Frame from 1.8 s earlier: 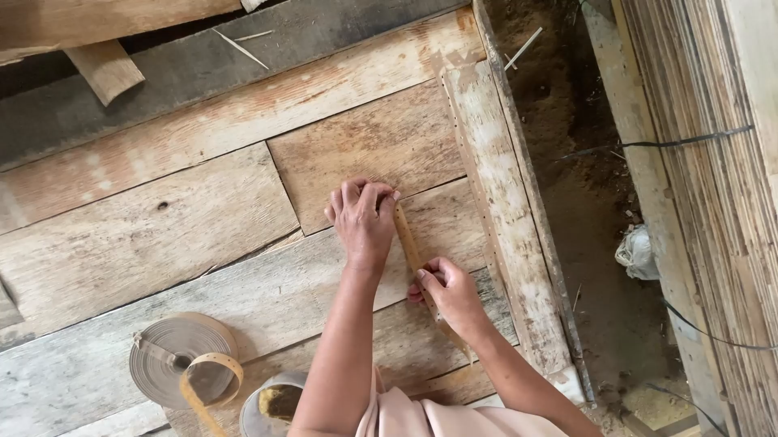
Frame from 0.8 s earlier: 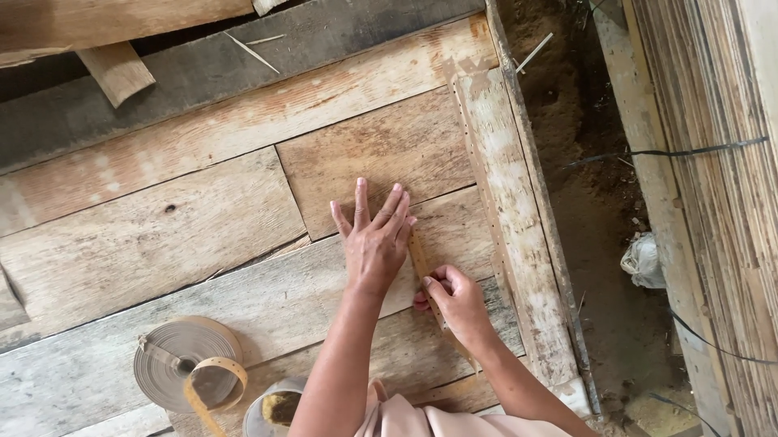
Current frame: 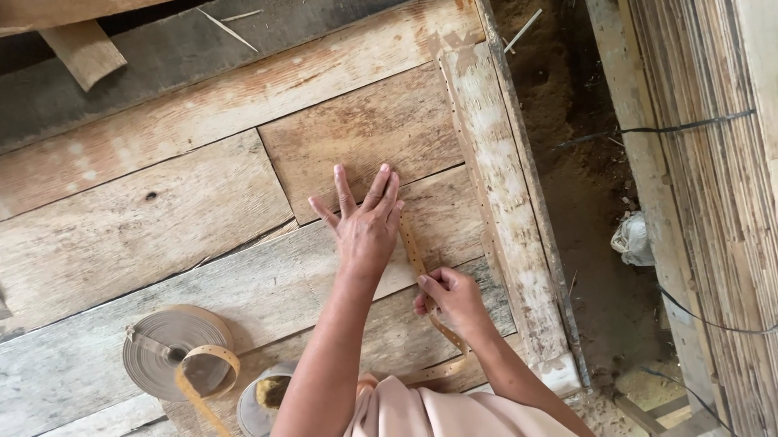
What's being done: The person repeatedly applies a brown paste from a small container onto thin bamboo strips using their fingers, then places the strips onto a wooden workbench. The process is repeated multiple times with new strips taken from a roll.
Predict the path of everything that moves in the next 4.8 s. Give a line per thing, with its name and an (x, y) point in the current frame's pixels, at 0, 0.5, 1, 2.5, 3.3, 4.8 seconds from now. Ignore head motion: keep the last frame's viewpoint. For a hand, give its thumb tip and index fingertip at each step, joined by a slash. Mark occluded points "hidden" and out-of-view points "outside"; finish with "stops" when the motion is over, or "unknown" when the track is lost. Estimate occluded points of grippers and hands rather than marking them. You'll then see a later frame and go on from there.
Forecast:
perforated tan tape strip: (427, 297) (429, 309) (433, 312) (447, 344) (426, 289) (413, 265)
left hand: (401, 205)/(396, 175) (410, 222)/(407, 185) (422, 247)/(410, 206) (438, 297)/(425, 239) (415, 256)/(410, 222) (411, 252)/(405, 217)
right hand: (420, 279)/(417, 286) (416, 282)/(415, 293) (418, 279)/(416, 290) (425, 307)/(430, 317) (401, 191)/(403, 179) (398, 176)/(389, 188)

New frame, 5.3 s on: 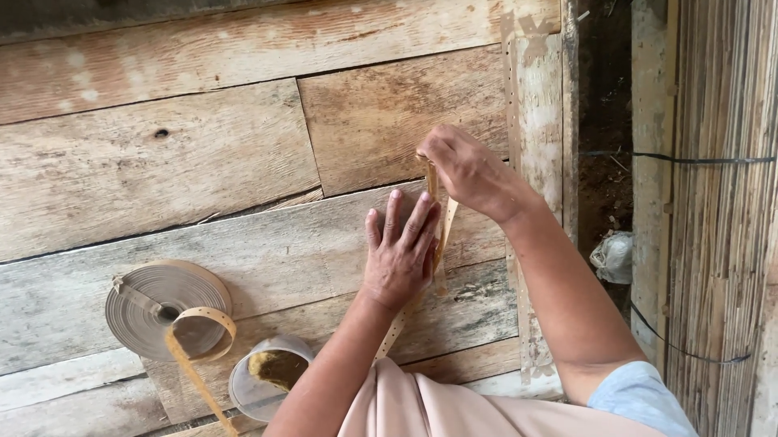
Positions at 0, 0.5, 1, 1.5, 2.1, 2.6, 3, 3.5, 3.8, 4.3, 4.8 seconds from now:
perforated tan tape strip: (442, 243) (443, 231) (517, 155) (515, 113) (509, 98) (426, 53) (461, 80) (466, 14) (454, 64) (608, 65) (546, 86)
left hand: (435, 240)/(443, 206) (435, 239)/(439, 202) (435, 238)/(436, 203) (437, 241)/(440, 200) (400, 236)/(410, 197) (408, 242)/(407, 192) (411, 236)/(411, 209) (415, 230)/(414, 217) (431, 220)/(414, 218) (414, 231)/(420, 191) (435, 229)/(435, 198)
right hand: (442, 156)/(430, 162) (429, 156)/(421, 157) (512, 152)/(612, 127) (415, 167)/(475, 115) (498, 87)/(549, 47) (405, 108)/(440, 68) (406, 91)/(449, 52) (417, 69)/(462, 22) (416, 115)/(438, 78) (423, 177)/(490, 114) (433, 252)/(470, 192)

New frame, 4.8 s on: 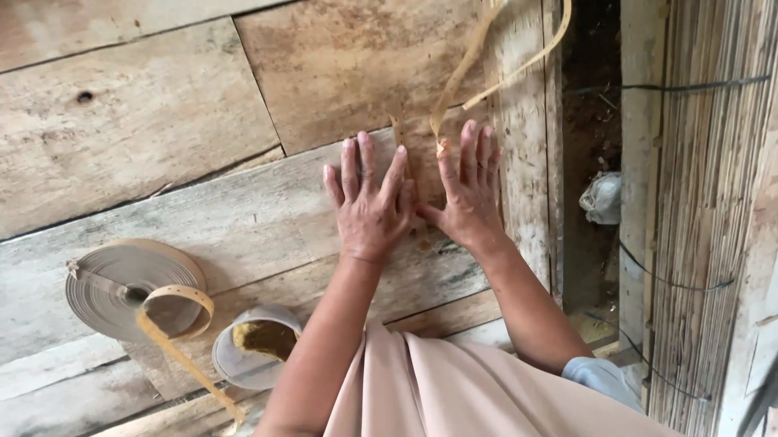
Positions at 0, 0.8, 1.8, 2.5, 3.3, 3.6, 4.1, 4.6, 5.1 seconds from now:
perforated tan tape strip: (517, 6) (510, 11) outside (498, 8) (526, 119) (499, 423) (365, 373) (386, 263) (402, 215)
left hand: (407, 182)/(403, 148) (393, 178)/(376, 141) (407, 177)/(397, 140) (396, 184)/(399, 146) (379, 190)/(372, 142) (494, 429)/(508, 353) (357, 344)/(358, 320) (368, 197)/(376, 153) (368, 192)/(365, 142)
right hand: (410, 207)/(441, 138) (401, 175)/(462, 119) (379, 111)/(455, 30) (399, 181)/(441, 105) (485, 269)/(503, 236) outside (440, 300)/(484, 295) (388, 158)/(411, 138) (399, 142)/(412, 127)

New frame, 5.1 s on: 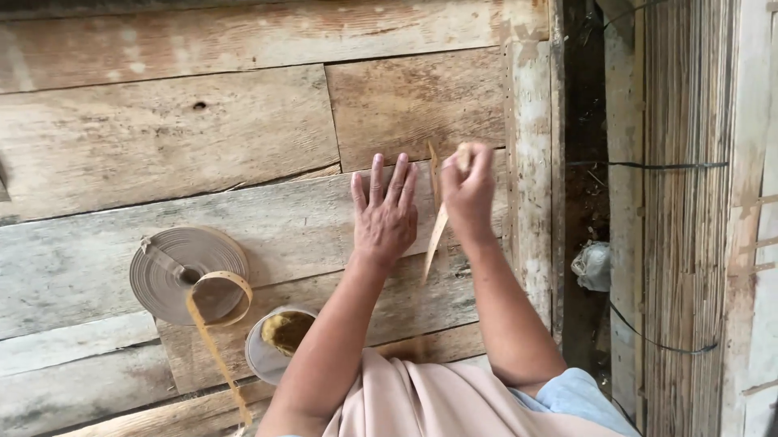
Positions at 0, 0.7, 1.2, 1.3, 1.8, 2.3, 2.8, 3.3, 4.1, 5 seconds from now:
perforated tan tape strip: (438, 228) (518, 27) (517, 24) (524, 22) (535, 66) (365, 271) (389, 286) (312, 364) (262, 424) (453, 258)
left hand: (409, 208)/(415, 165) (413, 203)/(415, 166) (408, 192)/(409, 173) (412, 200)/(409, 172) (409, 201)/(410, 178) (396, 203)/(414, 189) (400, 205)/(414, 185) (304, 379)/(317, 386) outside (411, 187)/(424, 161)
right hand: (443, 167)/(455, 157) (421, 97)/(458, 67) (421, 97)/(453, 63) (435, 75)/(473, 41) (499, 136)/(507, 120) (424, 231)/(434, 176) (452, 218)/(451, 190) (357, 283)/(320, 281) (288, 401)/(259, 379) (432, 180)/(448, 168)

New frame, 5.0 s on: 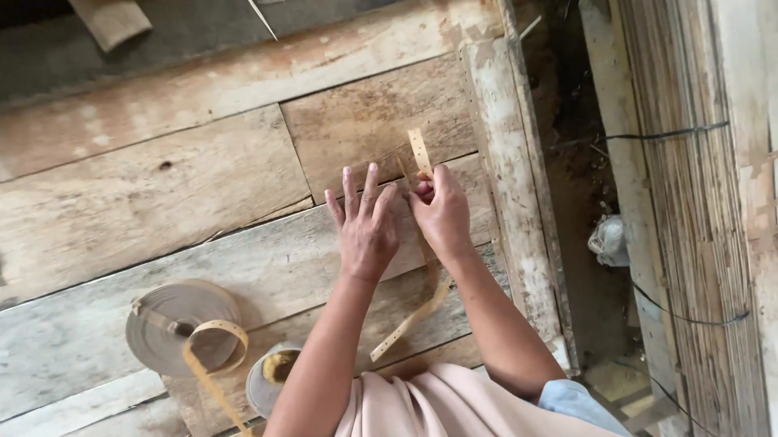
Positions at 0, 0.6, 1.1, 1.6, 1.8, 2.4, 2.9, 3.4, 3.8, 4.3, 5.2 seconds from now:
perforated tan tape strip: (442, 273) (433, 274) (434, 262) (436, 286) (437, 288) (441, 292) (455, 291) (431, 186) (504, 88) (501, 79) (500, 93)
left hand: (387, 209)/(395, 182) (389, 202)/(393, 185) (381, 206)/(391, 192) (387, 202)/(402, 165) (389, 206)/(408, 167) (400, 204)/(405, 172) (413, 196)/(405, 168) (419, 198)/(405, 156) (417, 203)/(396, 154) (415, 202)/(386, 149) (414, 190)/(408, 161)
right hand: (409, 197)/(423, 183) (402, 190)/(410, 179) (424, 170)/(405, 176) (409, 195)/(400, 214) (408, 196)/(399, 215) (408, 205)/(403, 230) (409, 207)/(408, 230) (446, 156)/(476, 131) (498, 141)/(590, 119) (393, 177)/(449, 115) (405, 221)/(452, 156)

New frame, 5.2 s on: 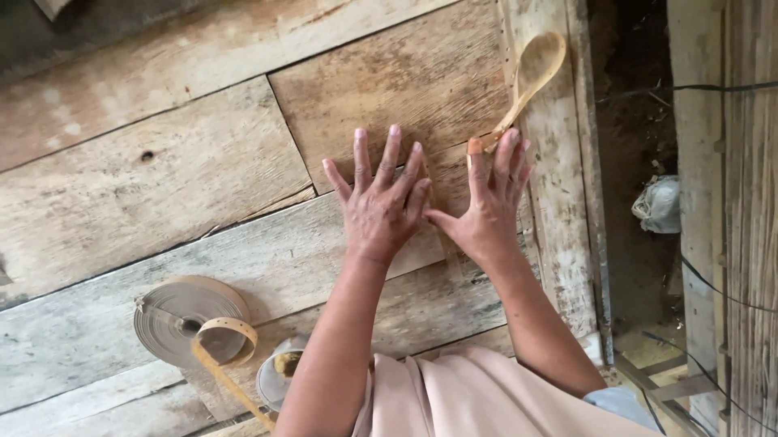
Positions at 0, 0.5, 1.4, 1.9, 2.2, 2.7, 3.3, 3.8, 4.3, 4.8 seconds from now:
perforated tan tape strip: (545, 51) (549, 96) (333, 396) (276, 353) (278, 364) (288, 367) outside outside (323, 299) (308, 226)
left hand: (429, 179)/(423, 144) (428, 182)/(412, 135) outside/(343, 434) (285, 405)/(303, 402) (288, 426)/(284, 397) outside/(276, 428) outside outside (292, 283)/(276, 237) (224, 126)/(226, 96)
right hand: (419, 211)/(476, 136) (434, 260)/(474, 201) (338, 363)/(334, 334) (326, 359)/(320, 344) (295, 422)/(275, 411) (322, 409)/(291, 389) (309, 427)/(275, 392) outside (347, 345)/(357, 310) (315, 238)/(317, 235)

